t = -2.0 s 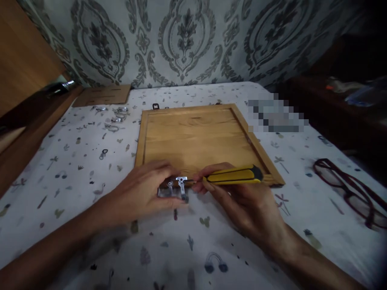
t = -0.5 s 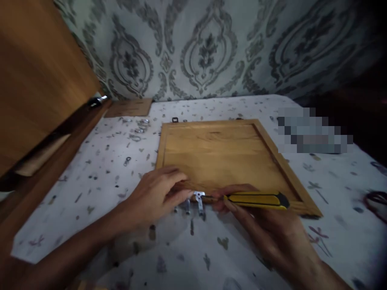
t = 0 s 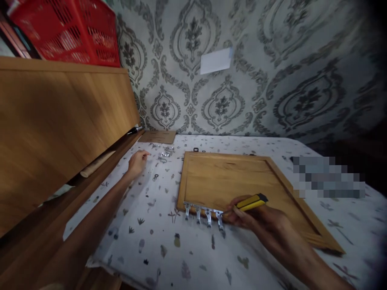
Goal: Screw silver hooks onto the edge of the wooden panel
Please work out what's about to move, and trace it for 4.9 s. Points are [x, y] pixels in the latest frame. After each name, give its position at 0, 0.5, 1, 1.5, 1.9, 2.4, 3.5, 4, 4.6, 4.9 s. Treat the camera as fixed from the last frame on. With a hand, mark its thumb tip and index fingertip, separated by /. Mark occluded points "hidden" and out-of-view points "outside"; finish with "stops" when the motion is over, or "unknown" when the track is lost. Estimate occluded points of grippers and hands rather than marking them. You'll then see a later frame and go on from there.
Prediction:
yellow and black screwdriver: [247, 205] [246, 205] [250, 207] [251, 208] [253, 210] [253, 211] [252, 211] [252, 212] [256, 212] [256, 212]
left hand: [152, 157]/[150, 154] [151, 155]/[148, 151] [148, 155]/[147, 154] [212, 202]/[211, 201] [221, 209]/[221, 211] [218, 211]/[221, 214] [219, 211]/[222, 216] [214, 209]/[224, 215] [203, 198]/[213, 207] [199, 204]/[218, 216]
right hand: [235, 209]/[229, 213] [236, 211]/[229, 210] [236, 212]/[232, 211] [239, 213]/[233, 215] [239, 214]/[235, 221] stops

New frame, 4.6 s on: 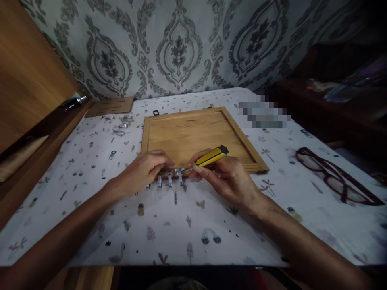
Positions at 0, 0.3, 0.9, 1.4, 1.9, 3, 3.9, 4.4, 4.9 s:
yellow and black screwdriver: [207, 159] [207, 158] [207, 158] [205, 159] [197, 140] [197, 146] [193, 147] [191, 148] [197, 149]
left hand: [162, 161]/[173, 166] [158, 169]/[178, 174] [165, 171]/[178, 174] [166, 174]/[177, 176] [166, 175]/[175, 179] [166, 173]/[174, 180] [171, 177]/[178, 183] [169, 177]/[177, 184] [168, 174]/[179, 180]
right hand: [192, 166]/[190, 173] [192, 166]/[191, 173] [192, 166]/[192, 174] [191, 166]/[191, 175] [180, 151]/[185, 153] [177, 158]/[187, 155] [183, 153]/[183, 142] [181, 154]/[186, 145] [185, 155]/[193, 147]

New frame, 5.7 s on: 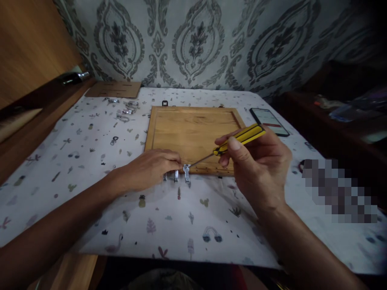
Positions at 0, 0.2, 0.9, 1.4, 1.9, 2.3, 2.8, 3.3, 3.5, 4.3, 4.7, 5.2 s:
yellow and black screwdriver: [235, 142] [215, 154] [203, 171] [240, 138] [228, 143] [226, 141] [224, 144] [223, 144] [222, 143] [204, 141] [229, 136] [220, 144]
right hand: [224, 139]/[229, 142] [203, 149]/[216, 160] [191, 168]/[201, 180] [237, 130]/[231, 135] [226, 135]/[224, 142] [217, 137]/[218, 142] [214, 141]/[217, 147] [211, 141]/[216, 148] [208, 141]/[216, 147] [196, 143]/[200, 140] [213, 134]/[228, 139] [208, 145]/[219, 148]

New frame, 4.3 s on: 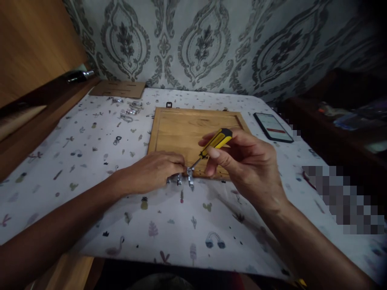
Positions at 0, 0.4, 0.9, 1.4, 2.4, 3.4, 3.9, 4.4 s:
yellow and black screwdriver: [213, 145] [238, 141] [228, 149] [226, 148] [232, 147] [231, 147] [231, 149] [232, 150]
silver four-hook rack: [174, 178] [175, 177] [178, 177] [182, 177] [184, 176] [179, 163] [174, 169] [164, 165]
left hand: [180, 174]/[184, 181] [180, 173]/[187, 179] [178, 171]/[187, 178] [177, 168]/[188, 176] [178, 168]/[189, 175] [174, 166]/[191, 169] [174, 166]/[185, 176] [161, 158]/[174, 165]
right hand: [205, 147]/[208, 144] [222, 139]/[236, 144] [216, 149]/[226, 153] [209, 151]/[220, 154] [219, 147]/[222, 151] [219, 151]/[224, 142] unknown

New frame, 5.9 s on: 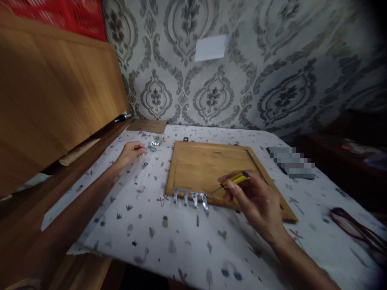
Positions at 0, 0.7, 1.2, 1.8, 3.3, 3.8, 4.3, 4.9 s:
yellow and black screwdriver: [232, 182] [233, 182] [233, 183] [235, 184] [238, 185] [239, 185] [237, 184] [235, 184]
silver four-hook rack: [190, 197] [196, 200] [200, 202] [201, 202] [202, 201] hidden hidden [202, 202]
left hand: [148, 149]/[147, 150] [203, 196]/[202, 198] [205, 199]/[206, 202] [207, 200]/[205, 203] [212, 197]/[205, 193] unknown
right hand: [225, 180]/[225, 182] [225, 182]/[227, 186] [224, 185]/[229, 190] [228, 187]/[232, 190] [231, 187]/[239, 193] [231, 186]/[240, 194] [230, 187]/[235, 191] [226, 186]/[230, 189]

